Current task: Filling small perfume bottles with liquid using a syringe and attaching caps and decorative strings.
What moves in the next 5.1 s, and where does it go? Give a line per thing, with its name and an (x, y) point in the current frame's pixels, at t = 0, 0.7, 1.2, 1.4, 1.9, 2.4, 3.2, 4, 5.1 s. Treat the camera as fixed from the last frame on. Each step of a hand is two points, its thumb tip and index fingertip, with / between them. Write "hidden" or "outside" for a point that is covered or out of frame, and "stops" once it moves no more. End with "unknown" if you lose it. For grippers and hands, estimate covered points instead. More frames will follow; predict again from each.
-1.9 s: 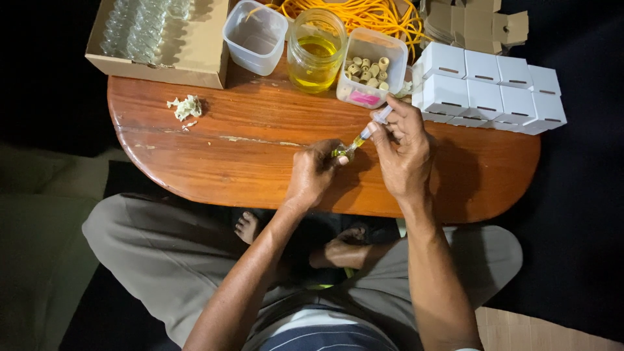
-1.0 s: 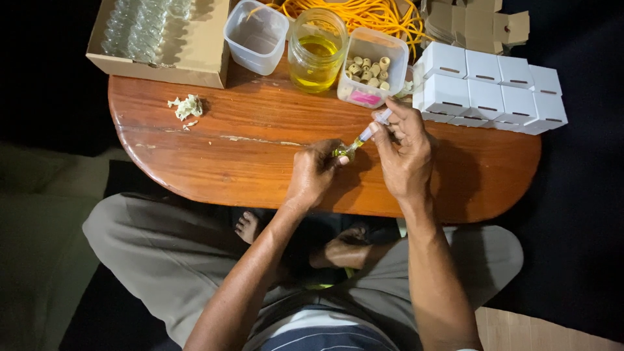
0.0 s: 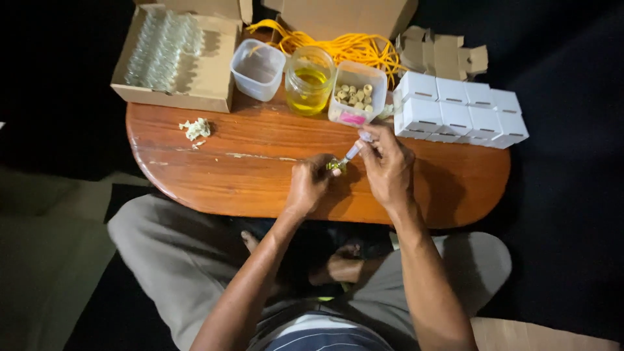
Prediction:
small glass perfume bottle: (335, 167) (335, 169) (334, 166) (326, 158) (297, 135) stops
plastic syringe: (356, 148) (359, 159) (367, 144) (347, 120) (257, 50) (314, 17) (312, 56) hidden (316, 79)
left hand: (332, 176)/(335, 163) (343, 177)/(337, 165) (337, 174)/(334, 165) (329, 173)/(329, 158) (300, 143)/(297, 132) (291, 165)/(286, 124) (305, 84)/(303, 75) (297, 100)/(294, 82) (308, 94)/(303, 88)
right hand: (361, 141)/(364, 126) (361, 154)/(367, 141) (373, 142)/(382, 128) (349, 117)/(355, 101) (256, 48)/(247, 28) (313, 9)/outside (305, 59)/(306, 49) (315, 81)/(310, 76) (324, 63)/(316, 64)

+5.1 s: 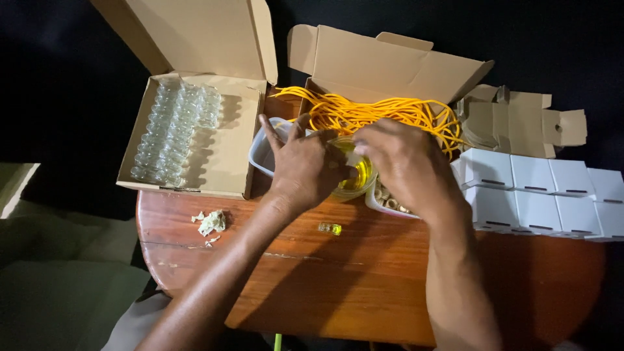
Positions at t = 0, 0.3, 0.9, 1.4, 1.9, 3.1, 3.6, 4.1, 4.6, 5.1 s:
small glass perfume bottle: (331, 229) (331, 229) (331, 229) (331, 229) (331, 229) (331, 229) (354, 245) (385, 275) (392, 291) (395, 292)
plastic syringe: (355, 156) (368, 149) (358, 152) (350, 154) (359, 152) (364, 138) (407, 193) (428, 263) (439, 266) (439, 271)
left hand: (344, 171)/(338, 158) (347, 135)/(335, 156) (358, 163)/(350, 154) (334, 168)/(330, 159) (344, 168)/(342, 156) (325, 245)/(320, 210) (359, 256)/(359, 238) (395, 289)/(388, 272) (400, 300)/(389, 283) (401, 303)/(395, 281)
right hand: (365, 145)/(356, 144) (378, 129)/(370, 125) (370, 137)/(357, 127) (360, 158)/(350, 148) (366, 143)/(356, 132) (362, 138)/(360, 107) (419, 180)/(425, 145) (446, 261)/(432, 224) (441, 271)/(474, 234) (439, 276)/(467, 240)

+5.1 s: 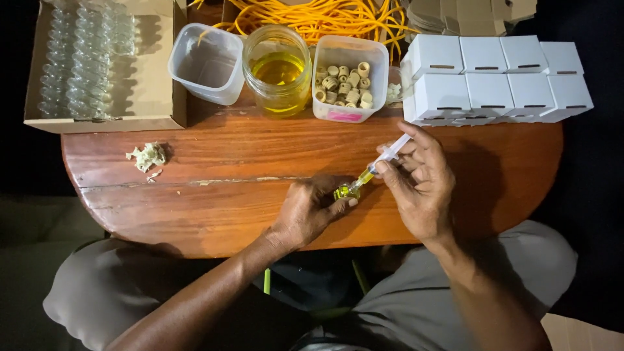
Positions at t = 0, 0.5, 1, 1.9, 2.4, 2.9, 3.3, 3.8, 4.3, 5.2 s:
small glass perfume bottle: (346, 192) (345, 191) (344, 189) (345, 189) (345, 188) (345, 188) (345, 188) (345, 188) (346, 187) (320, 166)
plastic syringe: (382, 160) (379, 160) (377, 159) (377, 159) (376, 161) (375, 162) (375, 164) (373, 164) (368, 168) (352, 114)
left hand: (355, 203)/(349, 186) (351, 202)/(348, 185) (352, 200)/(348, 184) (351, 200)/(350, 184) (352, 200)/(349, 187) (353, 199)/(351, 186) (352, 199)/(350, 186) (352, 199)/(350, 185) (352, 197)/(350, 180) (336, 175)/(330, 158)
right hand: (382, 164)/(405, 122) (378, 166)/(399, 123) (375, 165)/(394, 123) (378, 164)/(394, 125) (377, 164)/(393, 128) (377, 164)/(389, 131) (377, 164)/(388, 132) (378, 165)/(386, 134) (371, 170)/(379, 140) (357, 105)/(370, 70)

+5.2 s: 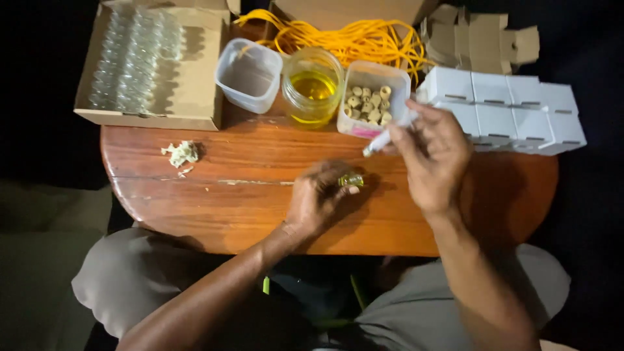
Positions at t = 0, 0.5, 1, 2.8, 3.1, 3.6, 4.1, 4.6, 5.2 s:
small glass perfume bottle: (350, 180) (321, 153) (321, 153) (324, 155) (326, 154) (329, 155) (330, 154) (341, 172) (347, 186)
plastic syringe: (387, 136) (315, 60) (315, 61) (247, 76) stops
small translucent bottle stopper: hidden hidden hidden hidden hidden hidden hidden (387, 158) (355, 180)
left hand: (363, 190)/(358, 174) (325, 163)/(326, 148) (326, 162)/(322, 150) (327, 166)/(328, 152) (329, 166)/(329, 152) (328, 165)/(330, 152) (329, 165)/(330, 151) (342, 184)/(346, 169) (349, 195)/(354, 180)
right hand: (396, 128)/(412, 98) (308, 52)/(307, 26) (308, 56)/(310, 26) unknown

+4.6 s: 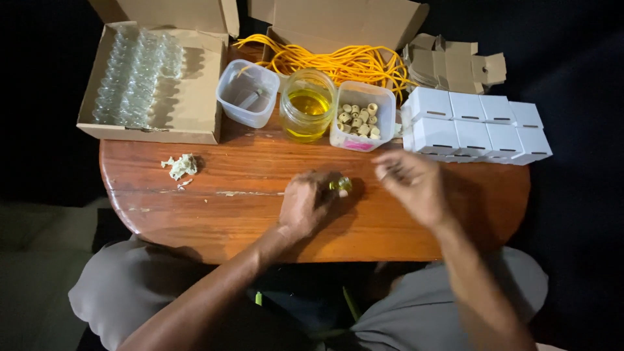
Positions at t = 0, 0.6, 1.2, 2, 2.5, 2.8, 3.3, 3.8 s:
small glass perfume bottle: (339, 185) (344, 199) (344, 195) (339, 201) (338, 191) (336, 192) (336, 194) (343, 201)
crumpled tissue wad: (180, 167) (180, 167) (180, 167) (180, 167) (180, 167) (180, 167) (197, 192) hidden
small translucent bottle stopper: (380, 172) (351, 193) (349, 189) (342, 186) (338, 184) (337, 184) (328, 189) hidden
left hand: (341, 196)/(344, 182) (348, 206)/(351, 192) (349, 201)/(347, 190) (350, 207)/(345, 197) (350, 200)/(347, 187) (238, 169)/(243, 159) (247, 174)/(244, 180) (361, 215)/(363, 198)
right hand: (378, 172)/(377, 166) (350, 188)/(353, 186) (355, 204)/(352, 184) (341, 205)/(344, 187) (346, 200)/(349, 186) (349, 203)/(350, 188) (352, 206)/(349, 191) (344, 212)/(341, 194)

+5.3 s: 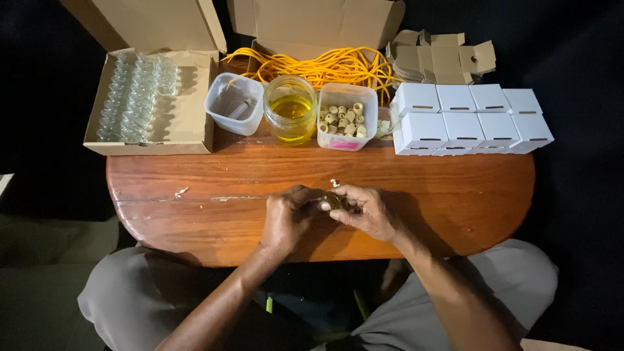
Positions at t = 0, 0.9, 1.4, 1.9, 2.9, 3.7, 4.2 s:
small glass perfume bottle: (332, 201) (320, 191) (316, 180) (315, 182) (315, 182) (315, 182) (299, 159)
small translucent bottle stopper: hidden (313, 190) (316, 178) (316, 179) (316, 179) (316, 179) (301, 156)
small torn tissue scrap: (334, 182) (334, 182) (327, 173) (329, 183) hidden (220, 193) (220, 193)
left hand: (319, 205)/(324, 201) (274, 185)/(274, 179) (316, 189)/(318, 173) (328, 225)/(325, 217) (300, 217)/(305, 209) (299, 192)/(302, 176) (296, 167)/(304, 152)
right hand: (331, 213)/(327, 193) (316, 197)/(320, 185) (339, 182)/(329, 170) (340, 185)/(326, 180) (334, 209)/(328, 203) (357, 196)/(346, 186) (376, 113)/(366, 109)

